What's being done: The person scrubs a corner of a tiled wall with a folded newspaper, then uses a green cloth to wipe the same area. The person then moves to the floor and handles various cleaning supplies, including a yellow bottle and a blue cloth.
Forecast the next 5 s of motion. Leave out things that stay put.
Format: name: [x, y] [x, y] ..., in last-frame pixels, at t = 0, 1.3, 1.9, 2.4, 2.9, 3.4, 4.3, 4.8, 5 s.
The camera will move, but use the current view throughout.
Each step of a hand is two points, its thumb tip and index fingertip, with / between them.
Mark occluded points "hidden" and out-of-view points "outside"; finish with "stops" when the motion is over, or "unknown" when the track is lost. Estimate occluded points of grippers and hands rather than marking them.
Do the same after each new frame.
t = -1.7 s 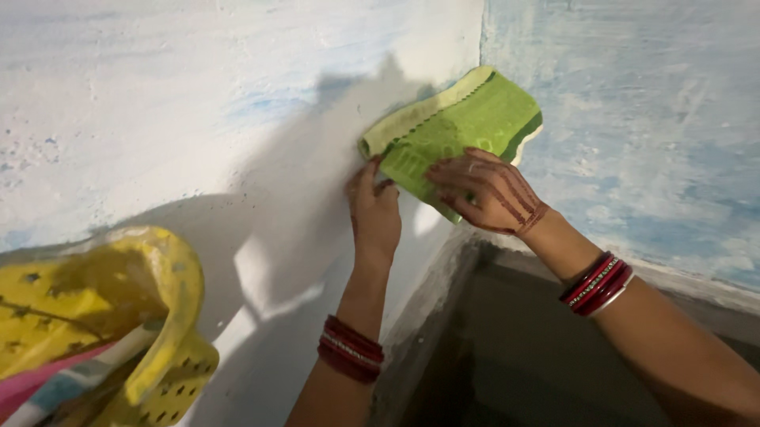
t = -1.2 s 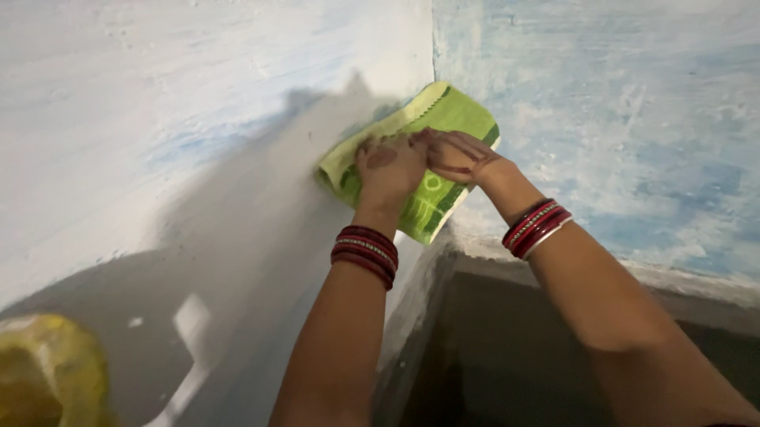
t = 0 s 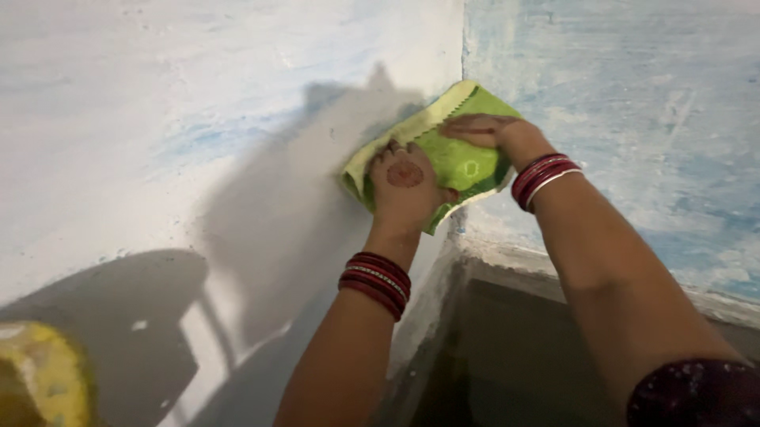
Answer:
green cloth: [430, 154] [412, 161] [412, 161] [402, 157] [397, 156] [408, 161] [428, 164] [423, 151] [420, 145]
left hand: [458, 198]/[408, 148] [512, 275]/[512, 226] [438, 215]/[407, 175] [340, 175]/[317, 170] [324, 181]/[338, 184] [372, 142]/[355, 136] [474, 179]/[449, 146] [430, 172]/[440, 152] [429, 167]/[436, 154]
right hand: [443, 137]/[443, 126] [522, 267]/[521, 220] [474, 241]/[473, 195] [366, 186]/[347, 144] [344, 172]/[335, 150] [368, 189]/[362, 158] [483, 172]/[465, 147] [437, 145]/[427, 137] [452, 123]/[453, 116]

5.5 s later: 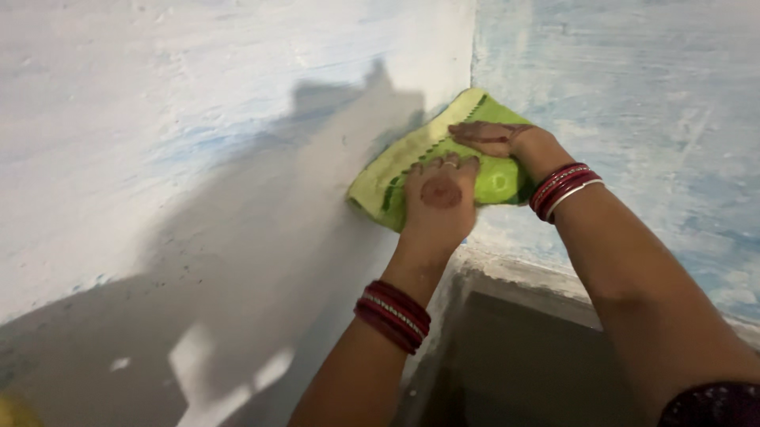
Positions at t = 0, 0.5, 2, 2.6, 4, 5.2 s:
green cloth: [443, 160] [462, 179] [469, 194] [469, 194] [469, 194] hidden
left hand: [469, 184]/[472, 159] [489, 153]/[465, 139] [562, 176]/[534, 138] [576, 225]/[556, 180] outside unknown
right hand: [458, 140]/[452, 128] [476, 153]/[465, 137] [571, 178]/[605, 137] [574, 222]/[608, 168] outside unknown

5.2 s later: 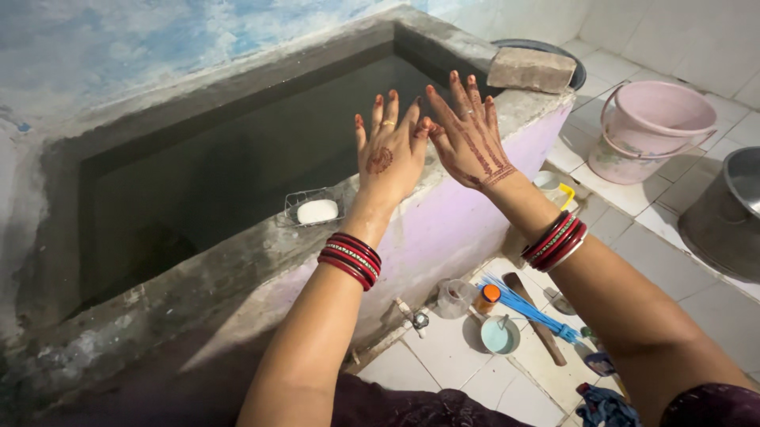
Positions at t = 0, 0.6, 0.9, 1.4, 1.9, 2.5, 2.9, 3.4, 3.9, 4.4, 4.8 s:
left hand: [426, 126]/[415, 99] [474, 145]/[467, 121] [564, 169]/[561, 139] [674, 202]/[673, 171] [712, 199]/[732, 170] [750, 172]/outside outside outside outside outside outside
right hand: [433, 130]/[431, 89] [476, 146]/[483, 103] [566, 174]/[578, 126] [672, 202]/[699, 156] [710, 205]/[743, 160] [741, 184]/outside [757, 191]/outside outside outside outside outside

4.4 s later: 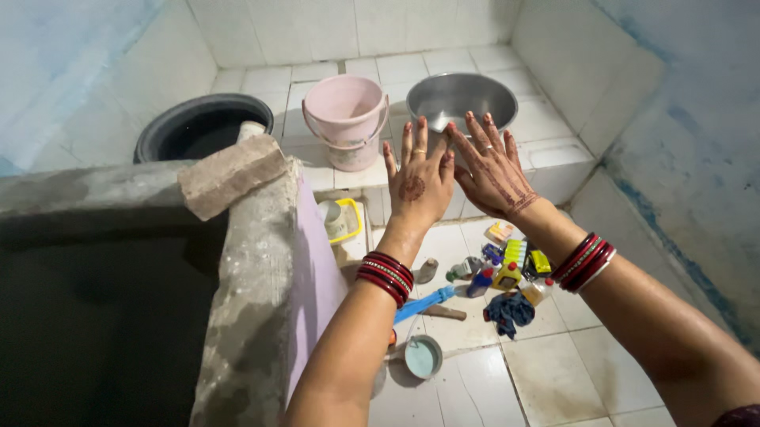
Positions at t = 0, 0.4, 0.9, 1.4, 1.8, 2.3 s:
left hand: [451, 156]/[449, 126] [452, 147]/[451, 116] [469, 147]/[469, 116] [464, 158]/[468, 128] [469, 159]/[473, 127] [472, 156]/[474, 123]
right hand: [453, 167]/[452, 123] [461, 153]/[462, 105] [482, 157]/[489, 108] [515, 156]/[532, 100] [511, 164]/[523, 111] [523, 146]/[546, 87]

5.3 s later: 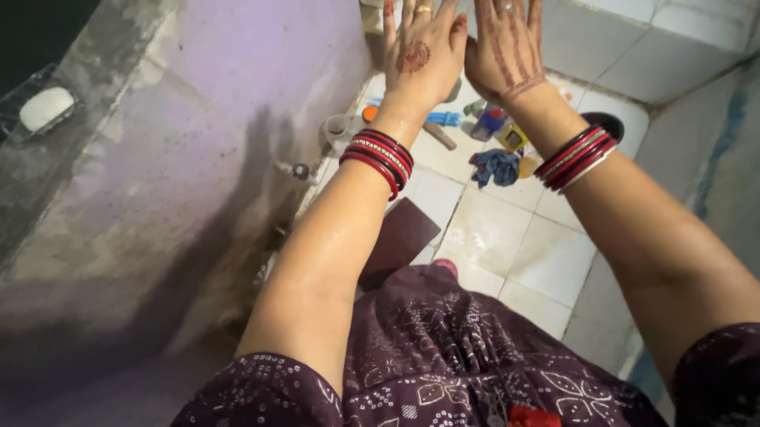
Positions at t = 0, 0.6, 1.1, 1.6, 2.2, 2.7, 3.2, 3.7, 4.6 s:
left hand: [461, 21]/outside [497, 5]/outside outside outside outside outside outside outside outside
right hand: [467, 33]/outside [492, 9]/outside outside outside outside outside outside outside outside

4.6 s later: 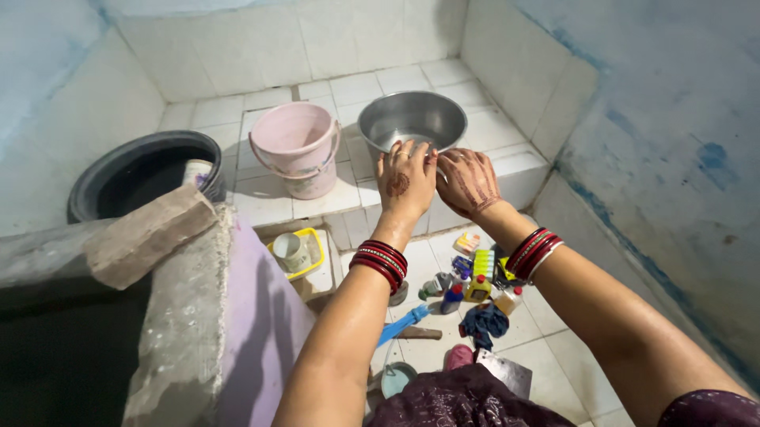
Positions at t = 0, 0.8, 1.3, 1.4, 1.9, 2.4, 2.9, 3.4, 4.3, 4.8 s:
left hand: [435, 154]/[426, 144] [469, 155]/[458, 137] [498, 185]/[484, 169] [498, 195]/[484, 179] [482, 227]/[468, 213] [453, 247]/[441, 232] [433, 244]/[420, 228] [449, 278]/[434, 266] [422, 321]/[412, 312] [422, 333]/[412, 325]
right hand: [434, 170]/[435, 159] [469, 170]/[465, 143] [498, 189]/[490, 164] [497, 197]/[490, 172] [483, 224]/[477, 200] [454, 248]/[446, 224] [431, 246]/[419, 226] [449, 280]/[434, 264] [425, 323]/[414, 309] [424, 336]/[414, 321]

